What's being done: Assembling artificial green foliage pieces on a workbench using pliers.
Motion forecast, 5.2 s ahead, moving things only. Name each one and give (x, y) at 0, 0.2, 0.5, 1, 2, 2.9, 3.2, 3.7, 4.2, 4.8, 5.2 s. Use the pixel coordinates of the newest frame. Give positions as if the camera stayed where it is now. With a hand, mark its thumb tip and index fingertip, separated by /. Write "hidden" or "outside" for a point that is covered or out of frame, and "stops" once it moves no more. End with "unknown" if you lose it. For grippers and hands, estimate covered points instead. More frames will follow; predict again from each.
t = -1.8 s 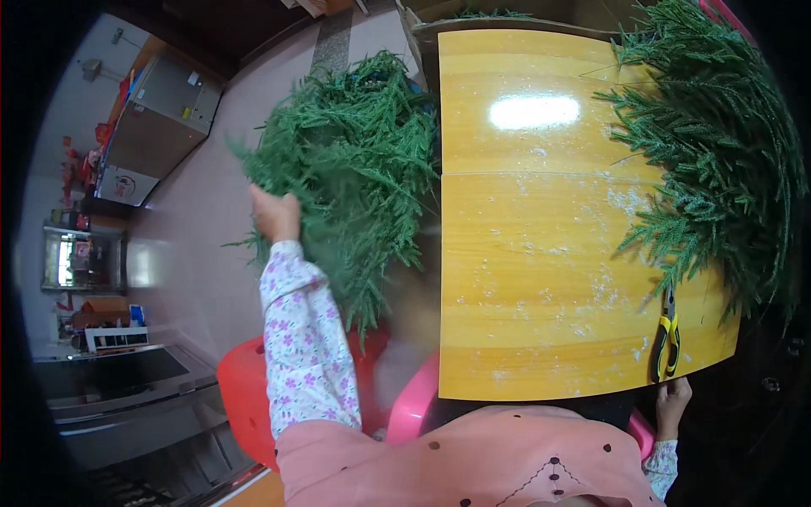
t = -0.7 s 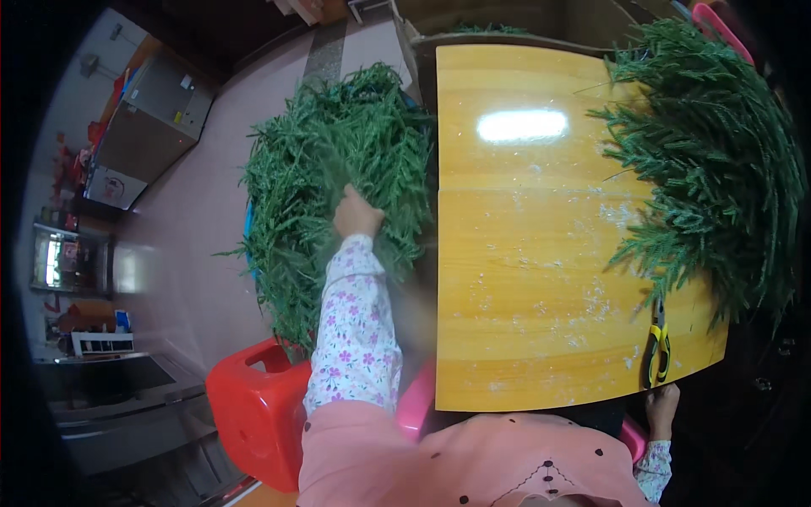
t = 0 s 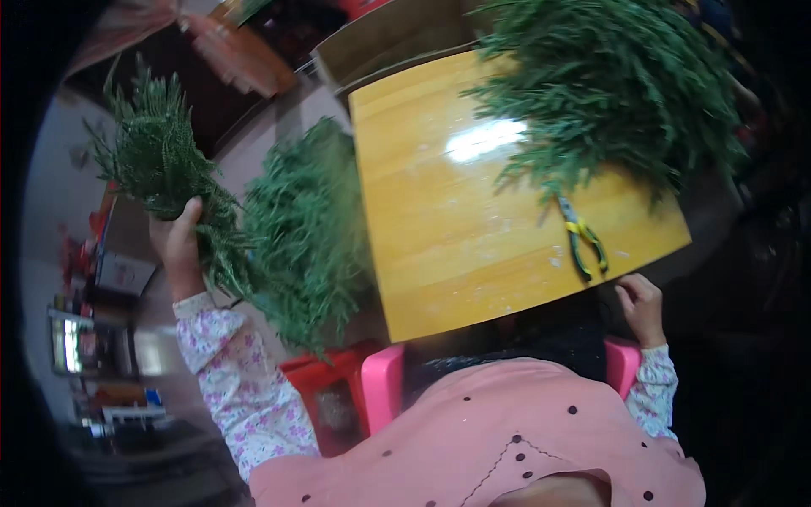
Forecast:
large bunch of green foliage: (167, 165) (355, 58) (478, 104) (425, 133) stops
small bunch of green foliage: hidden hidden hidden hidden (272, 219) (460, 10) (535, 73) (536, 66) hidden hidden hidden
green sprig with wire stem: hidden hidden hidden hidden hidden hidden hidden hidden (444, 150) (473, 120) (466, 181)
left hand: (200, 196)/(188, 182) (359, 105)/(358, 59) (484, 110)/(499, 69) (325, 144)/(304, 127) (272, 228)/(266, 225) (429, 32)/(427, 11) (506, 95)/(497, 56) (525, 118)/(524, 79) (433, 107)/(421, 93) (441, 156)/(433, 162) (491, 231)/(487, 231)
right hand: (622, 290)/(624, 287) (647, 282)/(648, 280) (654, 255)/(656, 254) (595, 272)/(595, 267) (562, 274)/(564, 277) (643, 260)/(642, 263) (640, 249)/(639, 253) (647, 247)/(645, 248) (649, 278)/(650, 275) (648, 282)/(649, 279) (595, 227)/(593, 204)

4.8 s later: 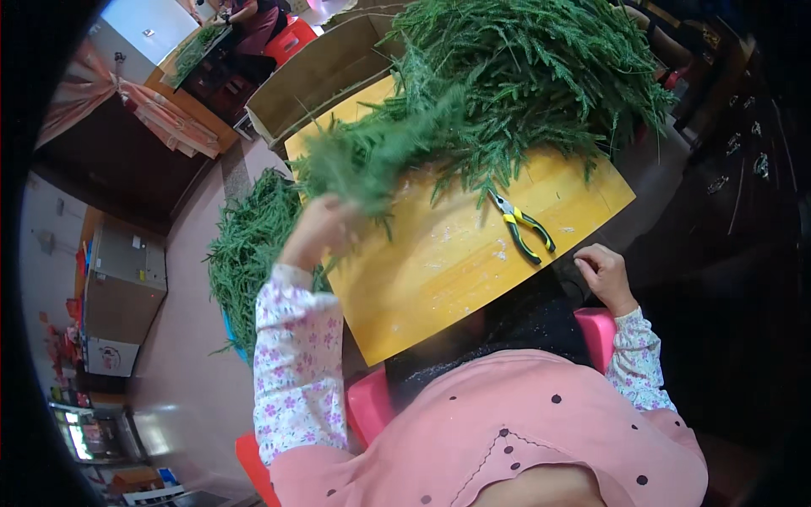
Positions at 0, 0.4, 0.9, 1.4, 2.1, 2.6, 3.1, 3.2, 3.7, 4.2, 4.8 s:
green sprig with wire stem: (374, 158) (375, 215) (330, 298) (377, 309) (403, 345) (426, 336) (445, 331) (448, 331) (453, 328) (456, 329) (458, 337)
left hand: (352, 198)/(348, 205) (407, 254)/(405, 254) (369, 313)/(362, 305) (393, 316)/(396, 310) (384, 316)/(377, 304) (415, 316)/(407, 310) (434, 318)/(428, 314) (436, 318)/(431, 314) (445, 318)/(442, 316) (448, 314)/(453, 327) (445, 311)/(451, 328)
right hand: (582, 259)/(582, 256) (498, 225)/(486, 207) (414, 218)/(404, 202) (427, 338)/(413, 337) (446, 380)/(437, 378) (451, 318)/(445, 318) (463, 305)/(458, 300) (466, 306)/(462, 302) (471, 313)/(467, 308) (470, 326)/(471, 321) (467, 323)/(461, 310)

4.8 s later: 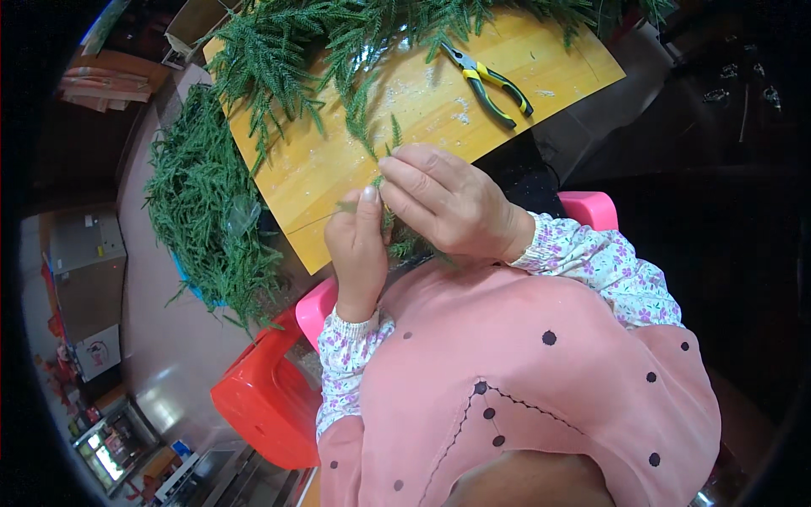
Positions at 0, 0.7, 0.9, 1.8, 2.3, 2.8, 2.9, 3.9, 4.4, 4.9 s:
green sprig with wire stem: (395, 231) (416, 246) (412, 238) (408, 244) (402, 258) (410, 260) (413, 265) (422, 247) (323, 196) (320, 190)
green sprig with wire stem: (357, 112) (357, 112) (357, 112) (357, 112) (357, 112) (357, 112) (357, 112) (357, 112) (357, 112) (343, 91)
left hand: (368, 189)/(383, 218) (381, 200)/(391, 228) (383, 196)/(392, 228) (391, 255)/(382, 272) (402, 365)/(399, 360) (445, 362)/(440, 353) (450, 366)/(445, 357) (402, 339)/(404, 336) (255, 343)/(236, 323) (242, 362)/(226, 345)
right hand: (407, 204)/(391, 181) (416, 235)/(418, 214) (419, 215)/(412, 202) (411, 264)/(405, 259) (460, 367)/(437, 368) (479, 364)/(463, 361) (476, 367)/(460, 365) (436, 343)/(448, 347) (324, 250)/(323, 237) (335, 219)/(311, 218)

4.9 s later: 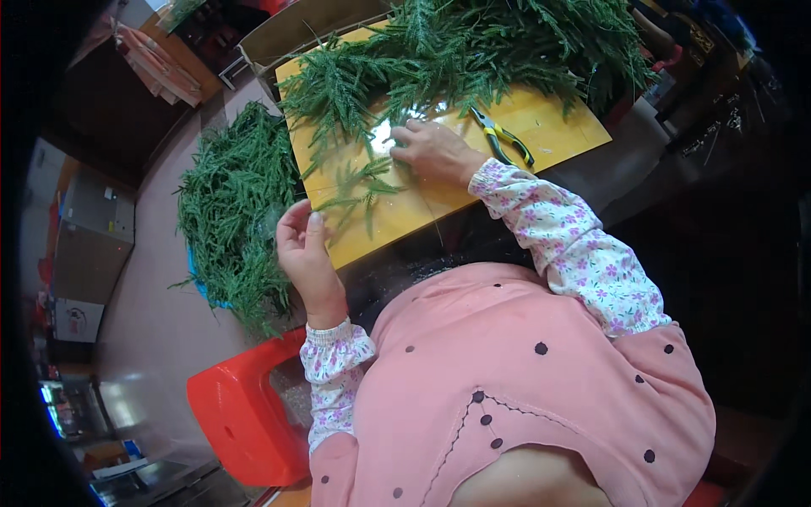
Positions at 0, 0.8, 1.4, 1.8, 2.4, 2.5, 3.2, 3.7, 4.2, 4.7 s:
green sprig with wire stem: (403, 112) (403, 182) (257, 240) (307, 237) (411, 249) (411, 229) (436, 230) (463, 207) (455, 152) (405, 228)
clear plastic cup: (270, 220) (270, 220) (270, 220) (270, 220) (268, 221) (267, 217) (298, 291) hidden hidden hidden
left hand: (311, 212)/(300, 201) (371, 232)/(390, 230) (224, 268)/(234, 243) (282, 264)/(299, 240) (258, 248)/(257, 246) (254, 247)/(255, 244) (277, 269)/(271, 274) outside (467, 254)/(472, 254) (391, 197)/(392, 190)
right hand: (409, 149)/(395, 144) (440, 190)/(429, 182) (411, 225)/(400, 222) (375, 265)/(357, 256) (460, 193)/(438, 200) (459, 194)/(439, 202) (503, 157)/(488, 166) (548, 134)/(533, 145) (594, 129)/(566, 129) (461, 244)/(454, 248)

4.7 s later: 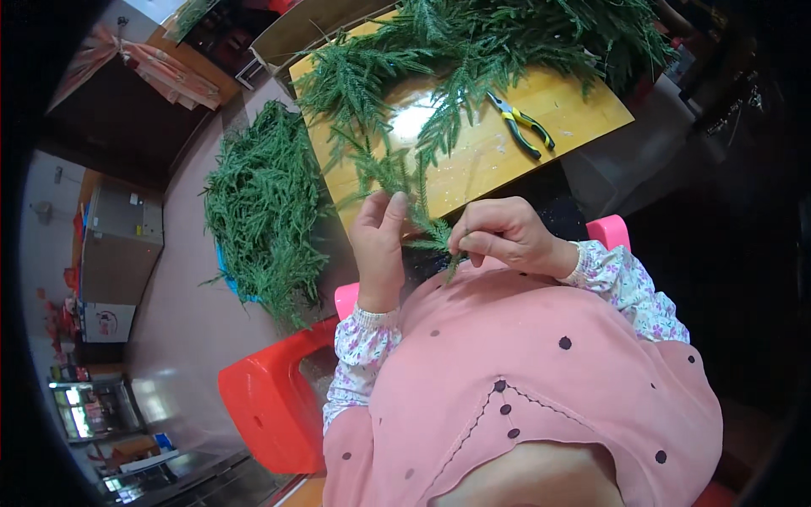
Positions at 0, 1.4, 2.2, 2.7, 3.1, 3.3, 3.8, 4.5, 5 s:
green sprig with wire stem: (421, 222) (465, 222) (468, 231) (480, 246) (481, 225) (478, 228) (497, 220) (490, 211) (496, 226)
left hand: (398, 194)/(401, 186) (450, 199)/(457, 210) (448, 203)/(449, 209) (458, 222)/(452, 222) (447, 192)/(450, 216) (444, 185)/(451, 214) (480, 205)/(464, 220) (464, 199)/(458, 194) (465, 215)/(463, 206)
right hand: (465, 238)/(460, 242) (475, 205)/(477, 202) (469, 212)/(460, 194) (476, 249)/(463, 217) (476, 204)/(474, 193) (477, 202)/(476, 194) (474, 190)/(481, 213) (491, 208)/(499, 200) (497, 206)/(492, 193)

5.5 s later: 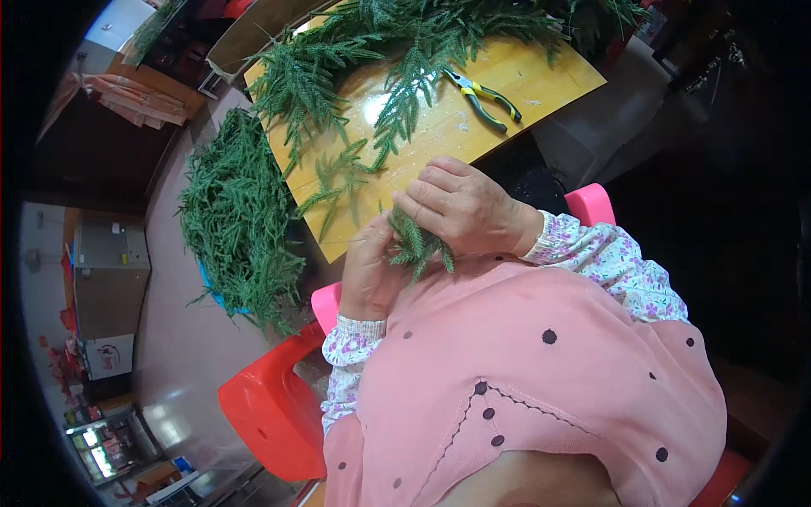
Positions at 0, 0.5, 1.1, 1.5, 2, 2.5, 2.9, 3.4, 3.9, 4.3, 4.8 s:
green sprig with wire stem: (416, 241) (421, 240) (369, 216) (311, 203) (314, 209) stops
green sprig with wire stem: (399, 109) (399, 109) (399, 109) (399, 109) (384, 128) (329, 216) (283, 237) (305, 249) (297, 265) (303, 272) (317, 263)
left hand: (382, 214)/(404, 206) (403, 225)/(397, 221) (330, 230)/(314, 206) (261, 243)/(242, 235) (252, 254)/(232, 245) (331, 255)/(335, 235) (231, 270)/(246, 256) (251, 269)/(253, 261) (256, 278)/(253, 268) (247, 281)/(243, 276) (272, 276)/(257, 273)
right hand: (425, 221)/(405, 199) (416, 216)/(417, 212) (340, 188)/(348, 202) (293, 180)/(305, 176) (383, 104)/(367, 101) (345, 200)/(308, 192) (370, 235)/(345, 224) (320, 293)/(299, 290) (283, 308)/(275, 305) (279, 257)/(262, 247) (291, 254)/(279, 244)

